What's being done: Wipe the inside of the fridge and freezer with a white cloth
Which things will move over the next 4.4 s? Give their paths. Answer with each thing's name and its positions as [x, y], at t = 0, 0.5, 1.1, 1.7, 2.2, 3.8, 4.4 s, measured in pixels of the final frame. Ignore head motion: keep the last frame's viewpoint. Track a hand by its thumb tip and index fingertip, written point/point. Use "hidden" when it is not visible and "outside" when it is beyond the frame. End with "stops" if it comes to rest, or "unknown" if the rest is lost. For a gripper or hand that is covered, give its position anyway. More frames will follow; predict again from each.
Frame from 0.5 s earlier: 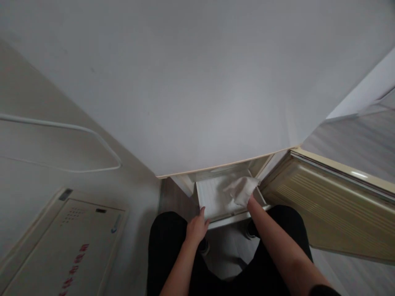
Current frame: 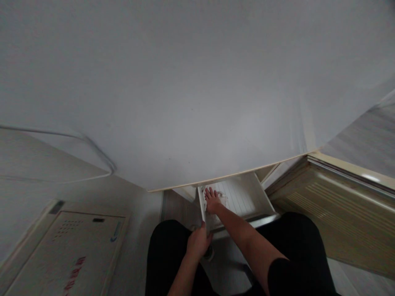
white cloth: [214, 198] [241, 186] [213, 196] [236, 195] [215, 204] [243, 197] [217, 202]
left hand: [211, 234]/[207, 224] [211, 236]/[209, 227] [217, 241]/[207, 223] [217, 245]/[208, 224] [216, 243]/[207, 224] stops
right hand: [207, 206]/[205, 195] [238, 182]/[242, 178] [208, 206]/[208, 192] [226, 198]/[237, 189] [210, 218]/[211, 202] [238, 218]/[242, 194] [209, 222]/[207, 206]

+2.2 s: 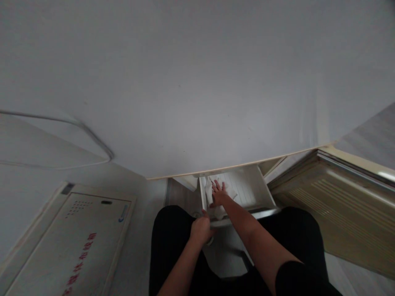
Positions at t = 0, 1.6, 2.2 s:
white cloth: [215, 194] [243, 189] [217, 192]
right hand: [210, 207]/[211, 192] [237, 209]/[243, 186] [209, 210]/[207, 196]

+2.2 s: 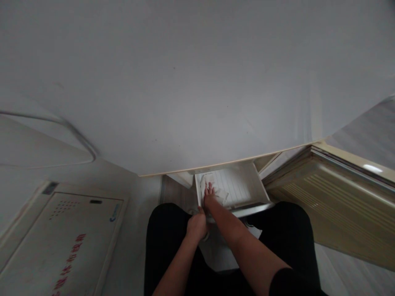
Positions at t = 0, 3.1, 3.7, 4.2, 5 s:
white cloth: [212, 189] [210, 205] [263, 179] [253, 183] [254, 171]
right hand: [204, 208]/[202, 193] [216, 216]/[220, 216] [263, 190]/[264, 193] [260, 194]/[257, 194] [248, 174]/[243, 167]

